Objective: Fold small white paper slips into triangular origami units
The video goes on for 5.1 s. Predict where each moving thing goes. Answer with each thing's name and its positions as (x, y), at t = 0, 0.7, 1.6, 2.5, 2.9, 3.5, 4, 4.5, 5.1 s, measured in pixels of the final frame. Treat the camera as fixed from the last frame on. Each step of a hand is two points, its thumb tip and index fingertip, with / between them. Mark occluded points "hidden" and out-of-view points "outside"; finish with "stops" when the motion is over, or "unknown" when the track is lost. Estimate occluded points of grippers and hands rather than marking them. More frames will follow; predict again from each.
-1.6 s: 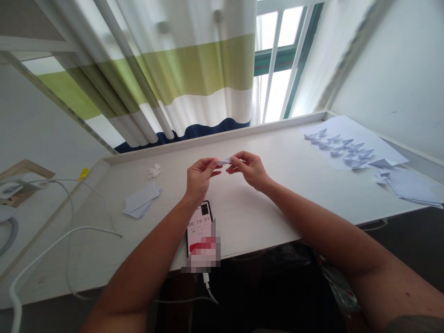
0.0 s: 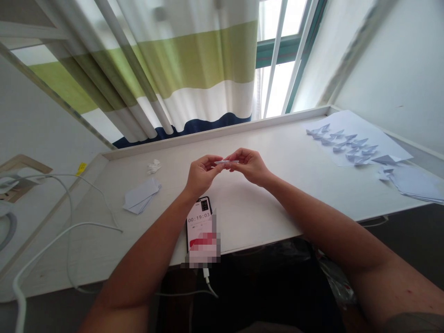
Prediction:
folded white origami unit: (223, 163) (223, 162) (227, 166) (226, 166) (225, 166) (224, 169) stops
left hand: (229, 166)/(223, 161) (228, 164)/(224, 161) (231, 172)/(224, 170) (228, 168)/(230, 165) (225, 164)/(225, 164) (224, 164)/(225, 164) (223, 166)/(222, 168) (224, 167)/(222, 166) (226, 173)/(225, 170)
right hand: (225, 166)/(230, 163) (225, 163)/(227, 160) (223, 169)/(222, 162) (223, 168)/(222, 160) (222, 170)/(222, 166) (223, 166)/(220, 164) (222, 169)/(216, 166) (222, 173)/(219, 168) (220, 171)/(222, 168)

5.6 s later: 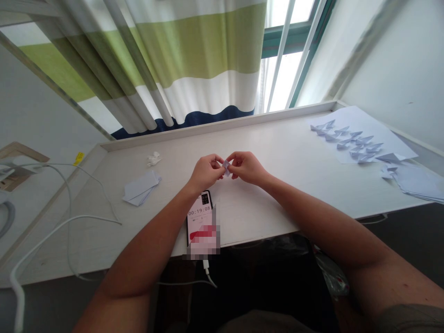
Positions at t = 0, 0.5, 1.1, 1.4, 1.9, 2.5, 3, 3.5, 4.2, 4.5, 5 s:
folded white origami unit: (226, 167) (236, 155) (412, 153) outside outside hidden hidden hidden hidden hidden hidden
white paper slip: (141, 184) (141, 184) (141, 184) (141, 184) (141, 184) (141, 184) (141, 184) (141, 193) (145, 193) (162, 184) (192, 167)
left hand: (229, 169)/(225, 166) (235, 159)/(236, 156) (369, 156)/(361, 157) (370, 166)/(358, 164) (411, 160)/(411, 161) (313, 140)/(326, 145) (124, 189)/(134, 183) (129, 196)/(136, 197) (144, 195)/(144, 187) (153, 199)/(155, 190) (151, 186)/(145, 179)
right hand: (225, 168)/(226, 166) (241, 154)/(234, 150) (390, 157)/(364, 155) outside/(428, 172) (439, 162)/(423, 164) (385, 150)/(364, 150) (159, 185)/(151, 184) (154, 185)/(153, 190) (147, 185)/(145, 185) (147, 188)/(144, 188) (144, 162)/(146, 165)

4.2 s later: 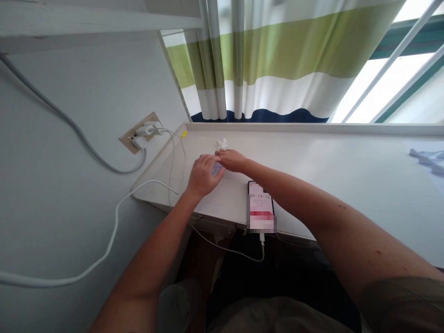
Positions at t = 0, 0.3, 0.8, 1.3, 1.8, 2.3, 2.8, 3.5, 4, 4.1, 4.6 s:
white paper slip: (217, 167) (233, 164) (265, 157) (306, 148) (306, 158) (307, 162) (309, 163) (306, 166) (304, 161) (305, 164) (308, 162)
left hand: (221, 169)/(222, 162) (227, 174)/(229, 167) (228, 163)/(225, 157) (311, 145)/(299, 148) (298, 152)/(298, 152) (302, 165)/(304, 153) (309, 166)/(299, 163) (304, 166)/(299, 167) (308, 161)/(297, 164) (308, 164)/(296, 168) (312, 161)/(300, 163)
right hand: (218, 162)/(215, 162) (217, 164)/(214, 163) (227, 143)/(226, 146) (318, 146)/(318, 148) (314, 151)/(308, 153) (313, 156)/(306, 158) (313, 160)/(310, 160) (310, 161)/(304, 163) (316, 154)/(306, 158) (314, 155)/(304, 159) (317, 153)/(309, 158)

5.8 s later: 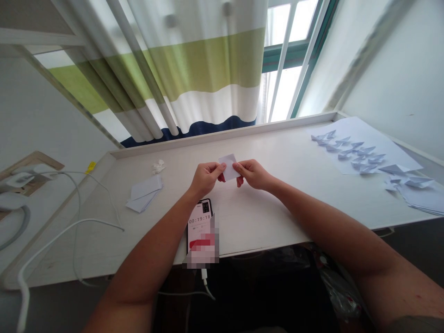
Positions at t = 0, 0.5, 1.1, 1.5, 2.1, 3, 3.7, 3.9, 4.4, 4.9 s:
left hand: (228, 163)/(225, 178) (230, 165)/(226, 175) (233, 167)/(228, 177) (236, 169)/(231, 178) (234, 170)/(227, 167) stops
right hand: (231, 163)/(236, 182) (229, 168)/(233, 182) (234, 161)/(234, 174) (234, 160)/(238, 172) (232, 167)/(229, 164) (231, 167)/(230, 166) (234, 164)/(234, 166) (234, 164)/(234, 163) (232, 169)/(233, 167) (231, 166)/(232, 168)

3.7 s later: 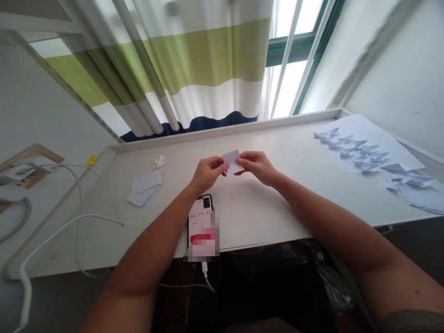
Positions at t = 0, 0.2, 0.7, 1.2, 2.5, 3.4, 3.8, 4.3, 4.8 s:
white paper slip: (232, 162) (233, 164) (231, 168) (232, 168) (232, 172) (232, 174) (234, 165) (232, 172) (234, 176)
left hand: (233, 165)/(231, 165) (229, 163)/(230, 161) (231, 166)/(230, 164) (232, 166)/(229, 163) (235, 168)/(230, 171) (235, 169)/(232, 172) (235, 166)/(232, 172) (233, 172)/(228, 178) (240, 180)/(237, 182)
right hand: (235, 159)/(235, 162) (235, 160)/(236, 159) (234, 164)/(234, 163) (233, 162)/(233, 164) (231, 167)/(231, 169) (230, 169)/(233, 173) (234, 159)/(236, 166) (231, 167)/(232, 173) (230, 169)/(239, 176)

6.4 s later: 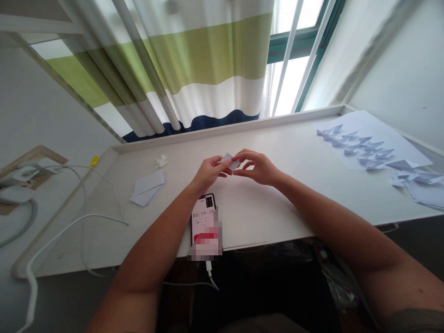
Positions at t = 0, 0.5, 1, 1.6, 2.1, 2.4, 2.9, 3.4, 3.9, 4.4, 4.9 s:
white paper slip: (230, 163) (229, 164) (230, 165) (231, 166) (232, 170) (232, 170) (235, 171) (238, 172) (236, 175) (234, 170) (237, 169)
left hand: (234, 159)/(233, 164) (236, 164)/(230, 163) (236, 166)/(229, 167) (237, 167)/(232, 162) (235, 162)/(231, 167) (235, 163)/(231, 167) (239, 168)/(234, 169) (240, 171)/(239, 171) (241, 169)/(238, 173) (237, 164)/(234, 168) (239, 164)/(236, 170)
right hand: (232, 174)/(230, 164) (233, 165)/(235, 164) (233, 170)/(233, 165) (234, 169)/(233, 166) (236, 175)/(233, 168) (236, 176)/(233, 168) (232, 168)/(238, 170) (232, 172)/(235, 164) (232, 177)/(232, 168) (233, 166)/(236, 168) (234, 162)/(237, 168)

